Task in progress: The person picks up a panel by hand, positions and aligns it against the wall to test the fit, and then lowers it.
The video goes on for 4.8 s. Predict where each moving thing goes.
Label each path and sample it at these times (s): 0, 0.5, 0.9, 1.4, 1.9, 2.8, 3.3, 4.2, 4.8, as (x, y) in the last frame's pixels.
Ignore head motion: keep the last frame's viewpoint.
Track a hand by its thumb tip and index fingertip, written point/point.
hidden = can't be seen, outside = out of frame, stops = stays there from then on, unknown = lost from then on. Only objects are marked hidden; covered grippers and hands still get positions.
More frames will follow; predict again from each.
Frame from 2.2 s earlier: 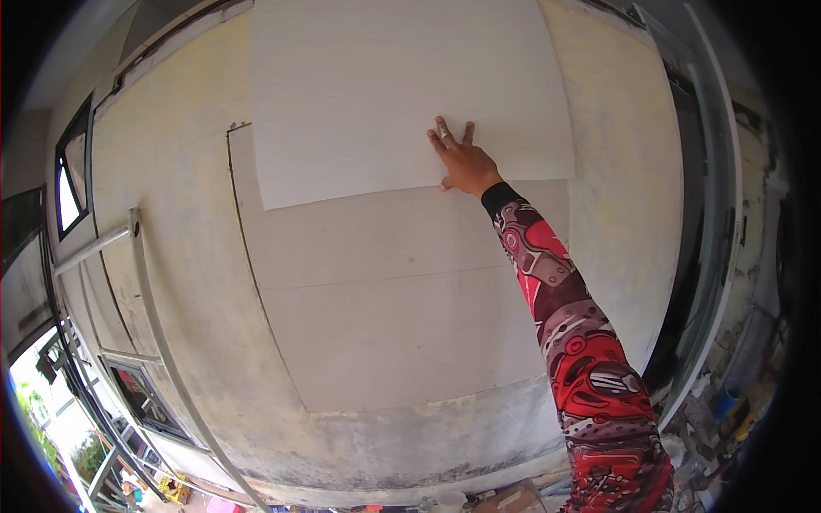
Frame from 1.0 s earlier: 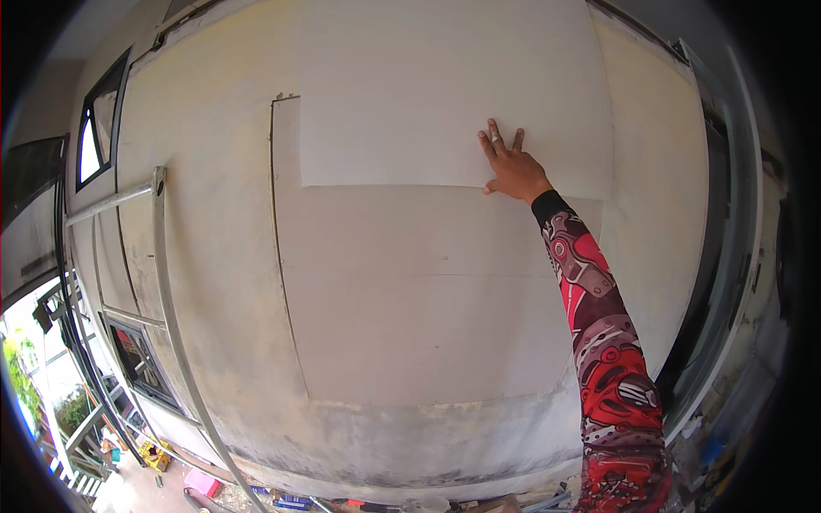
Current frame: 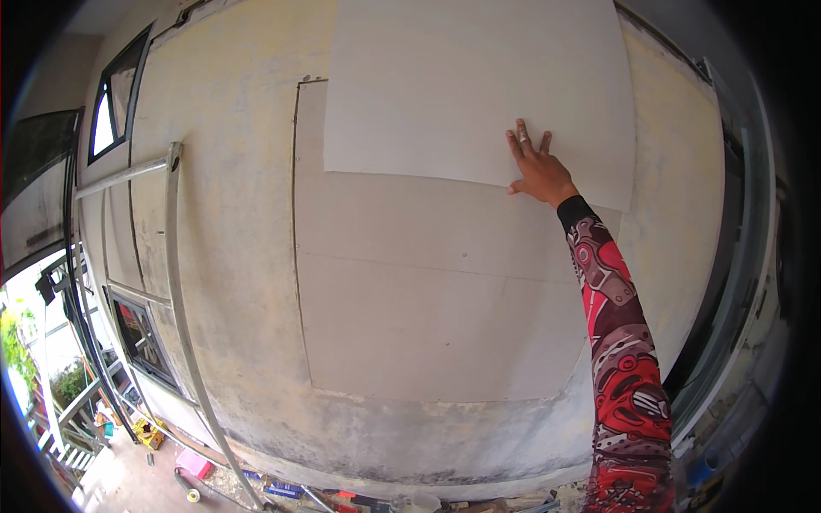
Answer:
large white panel: (482, 74) (483, 74) (484, 72) (485, 73) (481, 68) (481, 81) (454, 79) (463, 92) (427, 118)
left hand: outside/(359, 508) outside/(356, 508) outside/(356, 510) outside/(352, 512) (276, 369)/(265, 347) outside (353, 417)/(352, 405) (444, 163)/(440, 172) (410, 185)/(413, 189)
right hand: (514, 191)/(512, 130) (515, 190)/(512, 130) (515, 189)/(512, 130) (516, 191)/(512, 130) (515, 190)/(508, 129) (524, 190)/(513, 130) (500, 183)/(488, 125) (508, 186)/(500, 131) (520, 175)/(524, 128)

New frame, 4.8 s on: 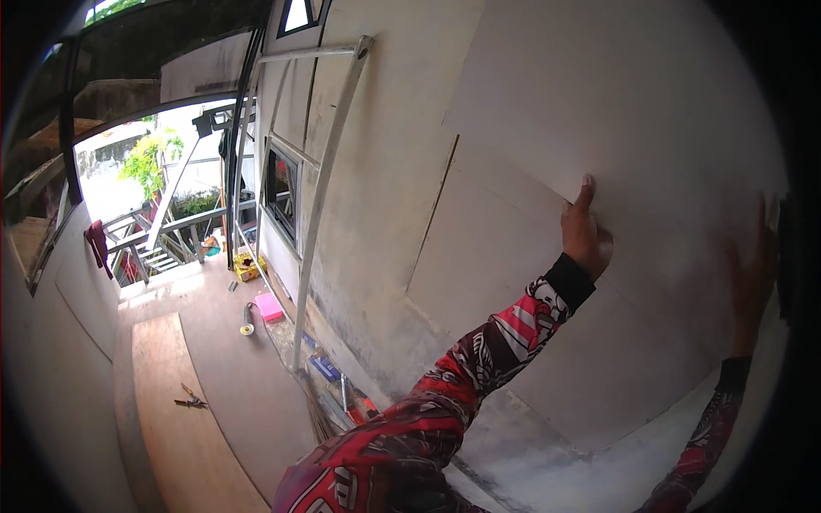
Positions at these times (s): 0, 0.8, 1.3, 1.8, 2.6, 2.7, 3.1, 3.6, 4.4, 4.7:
large white panel: (635, 115) (582, 120) (525, 66) (497, 55) (487, 39) (474, 39) (441, 32) (405, 32) (404, 25) (388, 27)
left hand: (589, 179)/(595, 185) (485, 178)/(505, 186) (433, 129)/(450, 147) (433, 120)/(455, 127) (382, 88)/(378, 89) (378, 89)/(374, 89) (378, 89)/(376, 86) (357, 88)/(349, 81) (340, 59)/(340, 63) (336, 63)/(336, 59)

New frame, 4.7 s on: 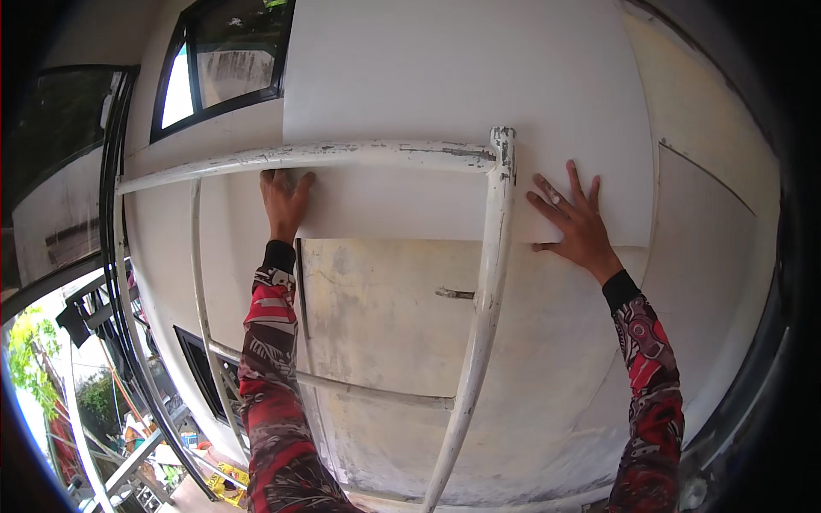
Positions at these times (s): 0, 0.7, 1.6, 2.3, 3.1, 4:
large white panel: (472, 100) (435, 96) (447, 90) (443, 89) (429, 82) (423, 100)
left hand: (303, 170)/(289, 162) (325, 255)/(297, 199) (311, 234)/(289, 194) (311, 211)/(295, 176) (310, 202)/(289, 169) (321, 197)/(296, 165)
right hand: (540, 250)/(529, 194) (535, 250)/(523, 191) (521, 255)/(519, 212) (525, 246)/(525, 202) (522, 221)/(523, 174) (534, 219)/(531, 166)

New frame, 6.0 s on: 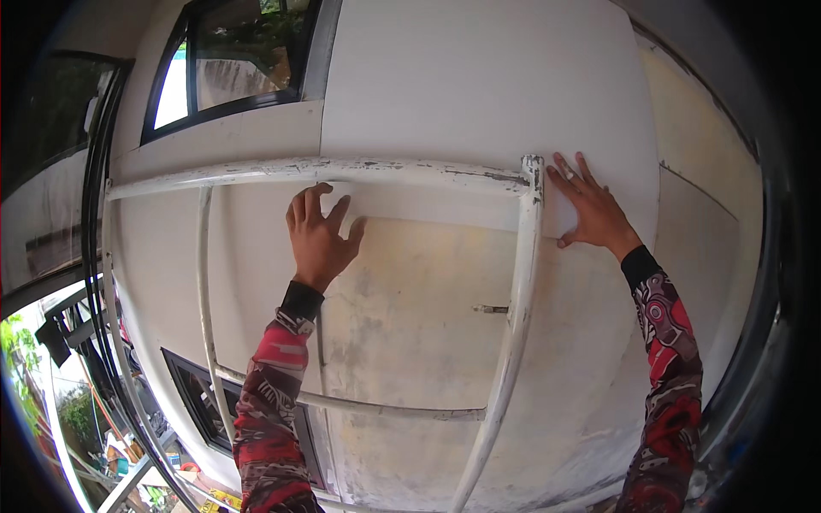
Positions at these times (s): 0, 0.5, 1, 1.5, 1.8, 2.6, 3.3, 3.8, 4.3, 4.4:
large white panel: (494, 96) (503, 102) (507, 107) (488, 97) (458, 87) (473, 82) (412, 132) (419, 141) stops
left hand: (358, 218)/(345, 190) (423, 90)/(397, 57) (428, 93)/(398, 52) (419, 73)/(407, 51) (346, 121)/(356, 91) (389, 110)/(388, 78) (316, 136)/(305, 113) (319, 145)/(310, 124) (315, 142)/(300, 127) (323, 144)/(307, 127)
right hand: (568, 247)/(551, 169) (566, 246)/(547, 167) (551, 217)/(536, 144) (379, 135)/(421, 72) (399, 132)/(441, 62) (399, 119)/(426, 57) (577, 183)/(609, 179) (588, 182)/(608, 184) (593, 178)/(614, 175) (597, 177)/(616, 176)

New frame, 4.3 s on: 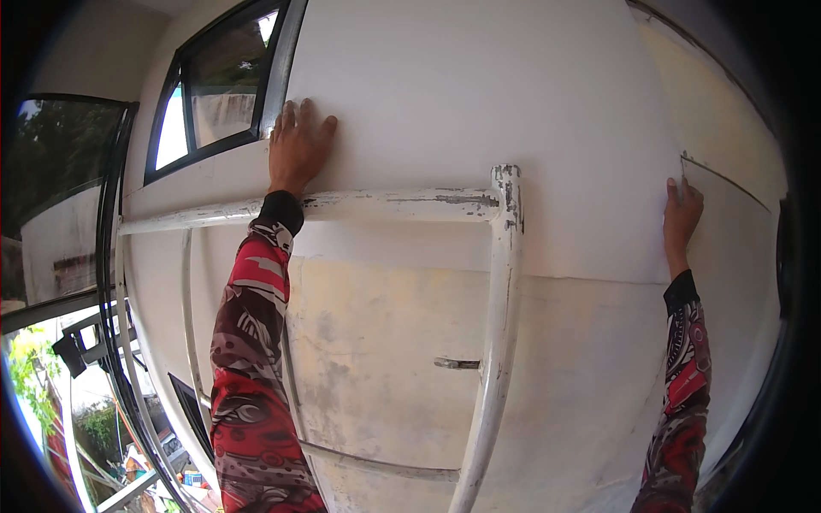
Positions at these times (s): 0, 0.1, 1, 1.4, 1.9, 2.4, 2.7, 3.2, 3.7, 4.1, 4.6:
large white panel: (485, 118) (489, 118) (483, 118) (484, 117) (492, 116) (492, 110) (487, 104) (502, 116) (535, 104) (567, 106) (582, 115)
left hand: (330, 120)/(304, 99) (343, 123)/(314, 99) (392, 166)/(359, 119) (381, 148)/(352, 97) (374, 145)/(353, 90) (377, 147)/(356, 136) (402, 211)/(394, 176) (413, 207)/(408, 169) (381, 210)/(385, 173) (372, 193)/(374, 160) (367, 184)/(367, 154)
right hand: (667, 179)/(682, 177) (670, 178)/(683, 176) (666, 169)/(679, 167) (623, 206)/(650, 171) (573, 266)/(558, 230) (574, 268)/(558, 235) (570, 265)/(554, 234) (578, 266)/(571, 222) (556, 267)/(556, 205) (550, 264)/(550, 204) (552, 259)/(549, 201)

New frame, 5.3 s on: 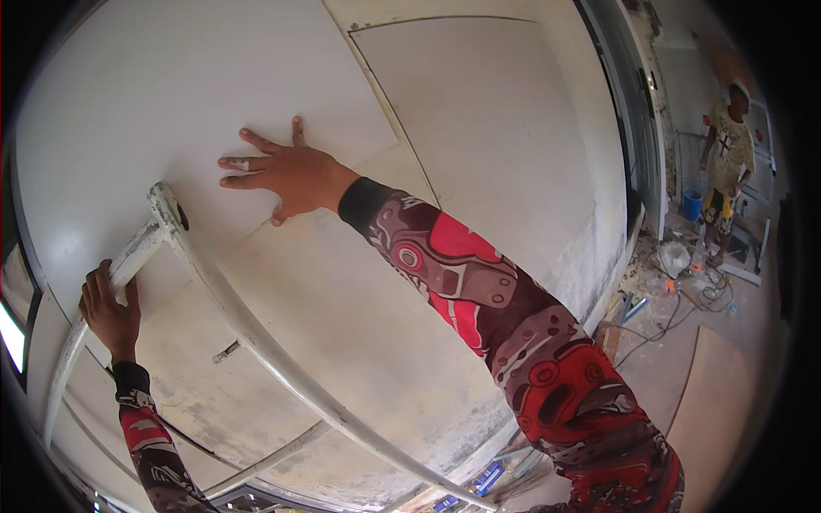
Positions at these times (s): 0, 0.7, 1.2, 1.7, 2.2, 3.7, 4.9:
large white panel: (186, 115) (155, 138) (148, 133) (147, 130) (132, 161) (151, 133) (203, 130)
left hand: (123, 278)/(105, 257) (131, 282)/(110, 261) (138, 276)/(117, 257) (146, 276)/(118, 250) (137, 329)/(120, 317) (136, 331)/(138, 327) (229, 308)/(159, 307)
right hand: (275, 218)/(224, 187) (287, 215)/(230, 181) (297, 210)/(239, 174) (290, 195)/(237, 156) (296, 192)/(234, 153) (311, 142)/(376, 68) (403, 65)/(411, 95)

